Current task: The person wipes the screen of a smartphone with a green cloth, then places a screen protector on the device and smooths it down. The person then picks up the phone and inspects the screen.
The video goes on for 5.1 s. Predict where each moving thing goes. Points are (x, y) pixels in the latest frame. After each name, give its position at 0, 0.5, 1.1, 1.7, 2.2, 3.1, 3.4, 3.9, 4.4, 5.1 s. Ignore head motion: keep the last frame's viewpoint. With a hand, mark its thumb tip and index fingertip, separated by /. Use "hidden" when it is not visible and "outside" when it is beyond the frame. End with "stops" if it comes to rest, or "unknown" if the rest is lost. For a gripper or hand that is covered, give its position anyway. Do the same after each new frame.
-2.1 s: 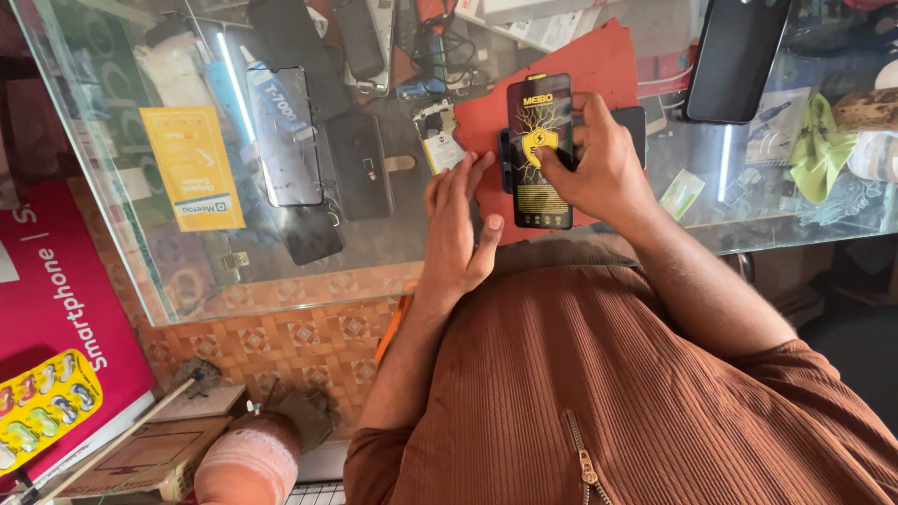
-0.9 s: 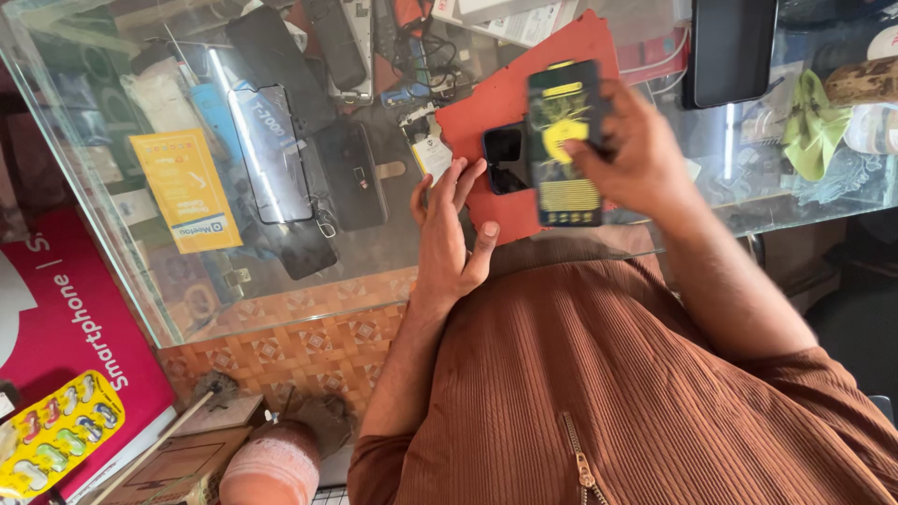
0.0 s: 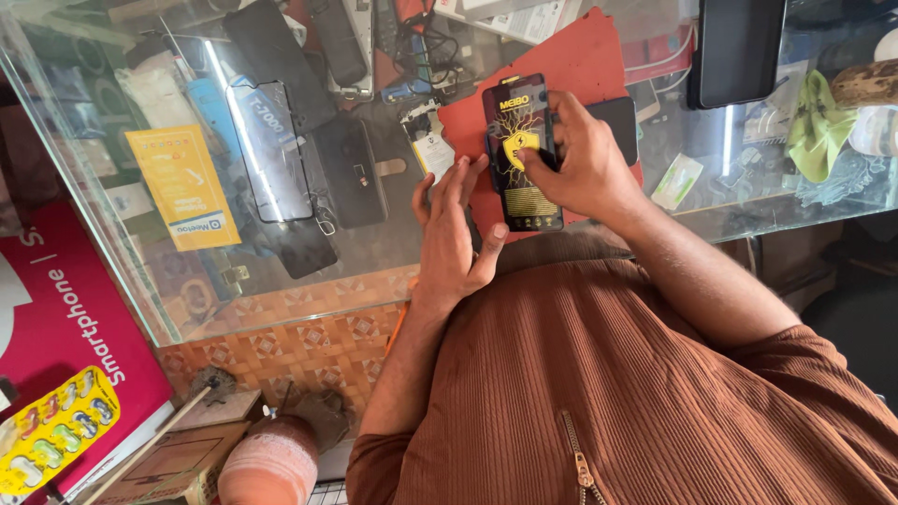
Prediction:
clear glass screen protector: (523, 154) (578, 140) (556, 238) (456, 264) (572, 156) (584, 112) (579, 116) (551, 149) stops
black and yellow backing sheet: (523, 154) (579, 139) (558, 238) (454, 267) (402, 185) (368, 209) stops
left hand: (506, 222)/(460, 160) (507, 222)/(461, 160) (493, 233)/(487, 201) (372, 280)/(373, 277) (328, 214)/(336, 214) (488, 178)/(479, 135) (487, 171)/(459, 122) (508, 218)/(456, 127) (500, 199)/(462, 128) (504, 196)/(455, 124)
right hand: (523, 153)/(539, 103) (579, 138)/(606, 80) (560, 245)/(547, 182) (512, 291)/(484, 219) (527, 212)/(507, 89) (622, 160)/(651, 52) (619, 165)/(650, 56) (601, 172)/(612, 82) stops

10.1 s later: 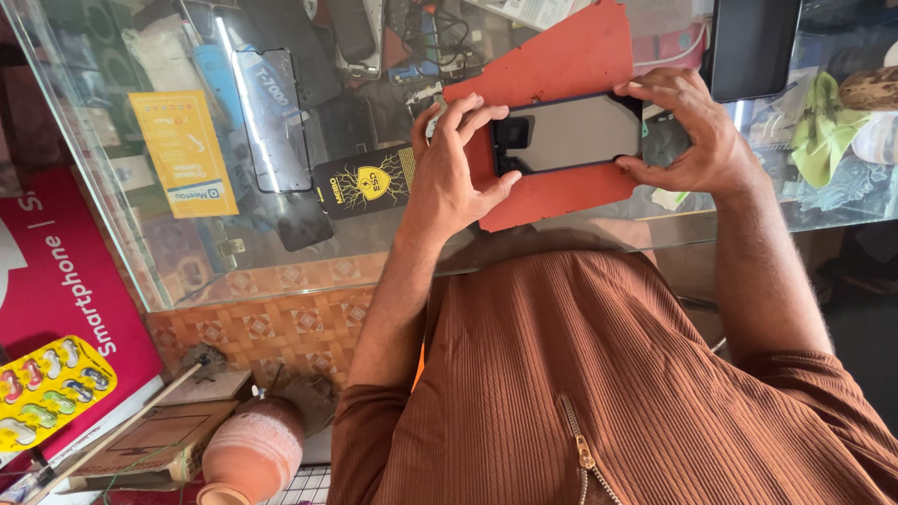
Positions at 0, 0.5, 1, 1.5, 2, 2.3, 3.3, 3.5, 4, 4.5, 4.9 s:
left hand: (515, 175)/(474, 103) (516, 174)/(474, 101) (525, 175)/(485, 101) (526, 175)/(485, 100) (511, 158)/(479, 101) (517, 153)/(480, 90) (528, 150)/(490, 81) (530, 151)/(494, 80) (535, 151)/(498, 77) (548, 156)/(513, 79) (553, 159)/(518, 76)

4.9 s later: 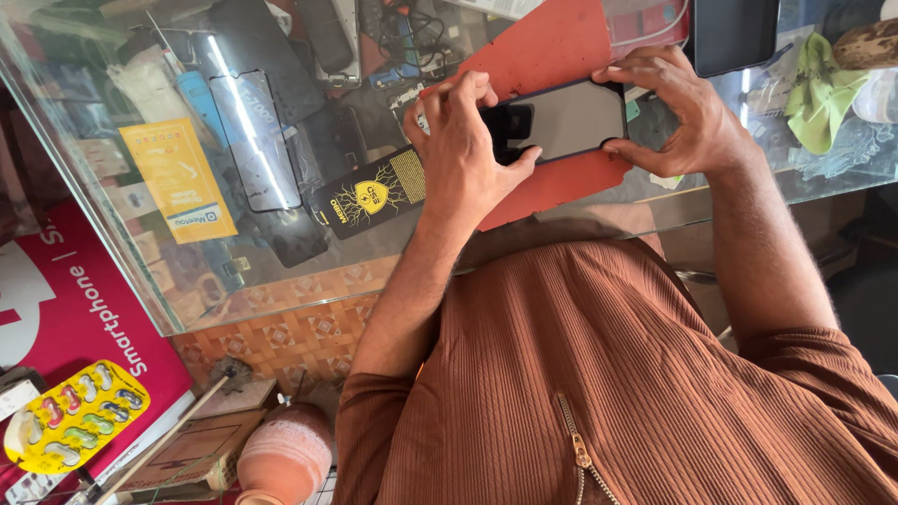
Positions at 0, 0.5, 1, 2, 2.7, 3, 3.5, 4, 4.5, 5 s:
blue smartphone: (551, 123) (551, 123) (551, 123) (532, 133) (569, 166) (570, 176) (567, 176) (576, 176) (576, 179) (584, 194)
left hand: (534, 155)/(484, 78) (534, 155)/(485, 80) (537, 156)/(485, 77) (543, 187)/(519, 129) (534, 237)/(534, 169) (535, 241)/(541, 181) (532, 239)/(538, 181) (539, 247)/(541, 194) (537, 241)/(543, 185) (544, 249)/(549, 197)
right hand: (610, 148)/(611, 74) (609, 151)/(612, 73) (654, 135)/(661, 42) (576, 197)/(581, 106) (585, 210)/(627, 67) (615, 174)/(629, 67) (620, 192)/(626, 67) (632, 157)/(635, 103) (592, 197)/(616, 74) (590, 170)/(621, 105)

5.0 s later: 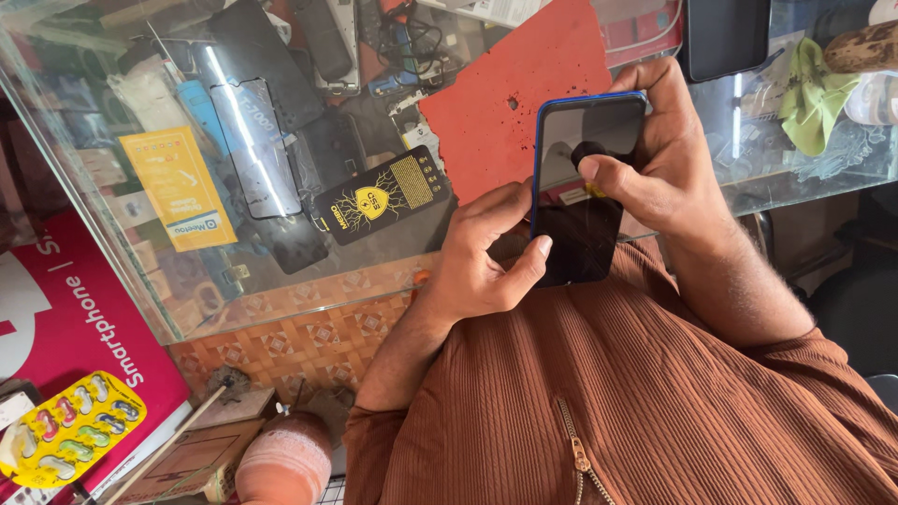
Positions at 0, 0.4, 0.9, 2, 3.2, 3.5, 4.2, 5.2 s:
blue smartphone: (584, 189) (590, 192) (593, 194) (596, 194) (562, 198) (570, 203) (543, 172) (565, 164)
left hand: (546, 242)/(549, 191) (548, 248)/(553, 200) (549, 250)/(559, 194) (553, 249)/(562, 198) (524, 185)/(518, 161) (547, 200)/(532, 176) (482, 166)/(473, 150) (505, 243)/(477, 182)
right hand: (590, 163)/(618, 100) (591, 157)/(620, 121) (588, 151)/(625, 129) (585, 137)/(621, 153) (583, 181)/(568, 125) (601, 156)/(574, 145) (639, 125)/(575, 130) (665, 162)/(628, 95)

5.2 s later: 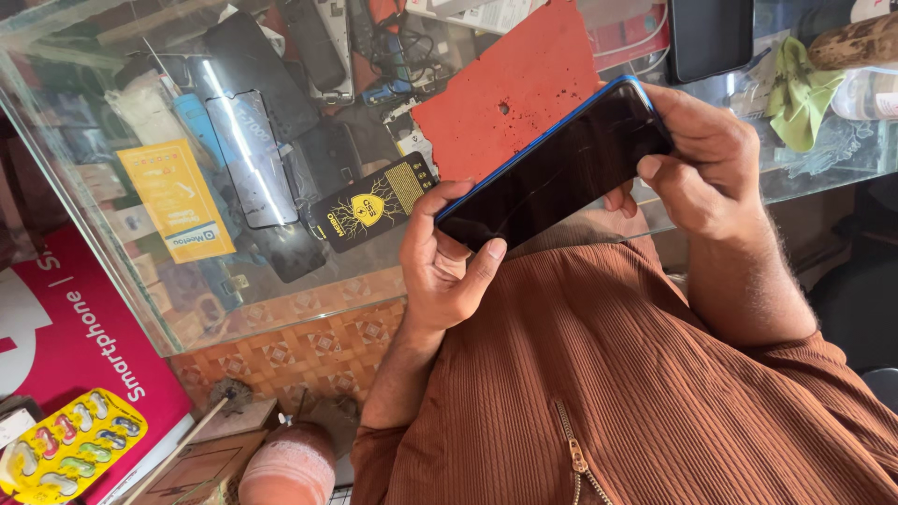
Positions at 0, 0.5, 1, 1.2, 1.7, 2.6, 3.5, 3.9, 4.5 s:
blue smartphone: (554, 166) (556, 160) (567, 184) (569, 186) (565, 179) (542, 191) (511, 175) (511, 176) (520, 182)
left hand: (498, 246)/(467, 185) (505, 242)/(470, 181) (537, 244)/(531, 194) (537, 244)/(531, 194) (519, 230)/(527, 185) (420, 188)/(508, 178) (498, 197)/(461, 132) (499, 200)/(461, 138) (504, 204)/(468, 140)
right hand: (652, 161)/(614, 96) (702, 117)/(621, 91) (590, 155)/(599, 132) (598, 146)/(600, 133) (596, 144)/(583, 102) (591, 160)/(574, 113) (554, 178)/(548, 145) (561, 182)/(555, 152) (574, 148)/(576, 164)

